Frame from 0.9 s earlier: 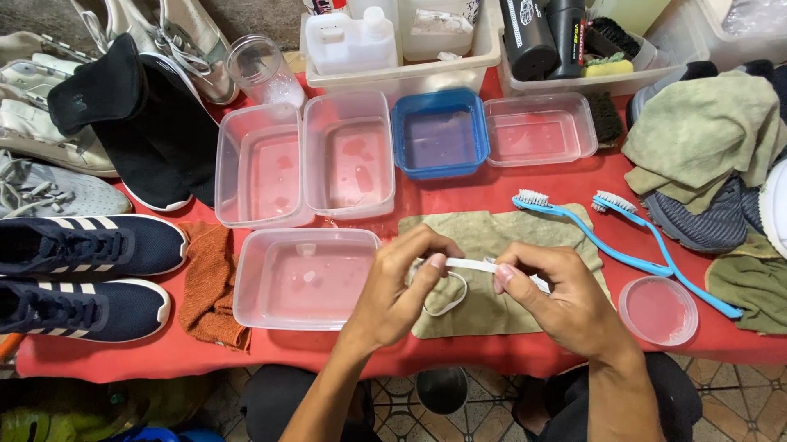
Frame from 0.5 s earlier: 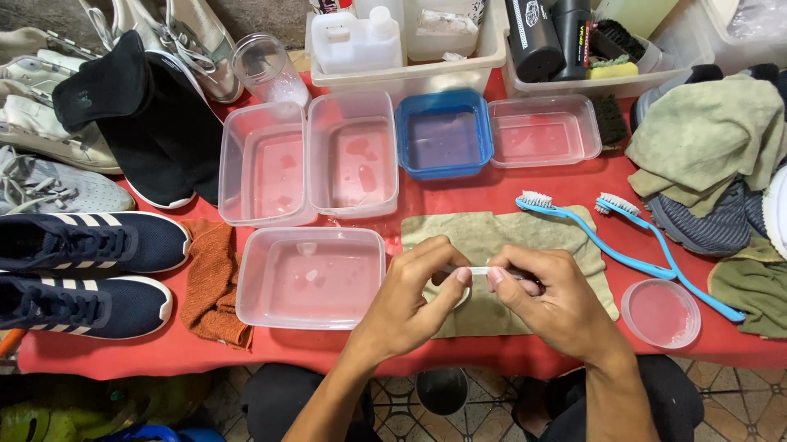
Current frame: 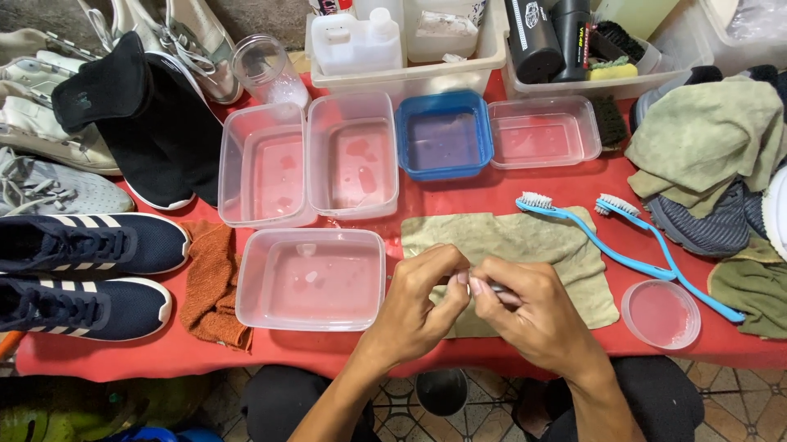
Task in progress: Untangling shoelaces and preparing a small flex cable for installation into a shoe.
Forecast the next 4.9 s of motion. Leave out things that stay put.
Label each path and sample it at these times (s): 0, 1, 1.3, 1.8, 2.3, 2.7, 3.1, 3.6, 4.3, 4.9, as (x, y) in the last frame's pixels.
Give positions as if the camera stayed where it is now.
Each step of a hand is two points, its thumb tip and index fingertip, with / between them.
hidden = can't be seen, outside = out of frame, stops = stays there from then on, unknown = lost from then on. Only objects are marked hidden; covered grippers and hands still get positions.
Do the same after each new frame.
white shoelace: (469, 281) (469, 287) (473, 285) (477, 287) (470, 288) (476, 283) (479, 274) (472, 264) (480, 275) (480, 283)
left hand: (464, 278)/(456, 292) (461, 284)/(456, 295) (465, 288)/(462, 296) (468, 288)/(461, 300) (468, 288)/(460, 298) (465, 283)/(458, 298) (459, 269)/(458, 285) (436, 249)/(434, 269) (470, 272)/(461, 293) (468, 283)/(464, 295)
right hand: (475, 282)/(490, 303) (471, 287)/(491, 312) (477, 283)/(493, 307) (479, 285)/(495, 309) (477, 284)/(503, 310) (483, 282)/(493, 304) (499, 268)/(478, 295) (498, 272)/(504, 299) (487, 278)/(491, 301) (479, 281)/(503, 304)

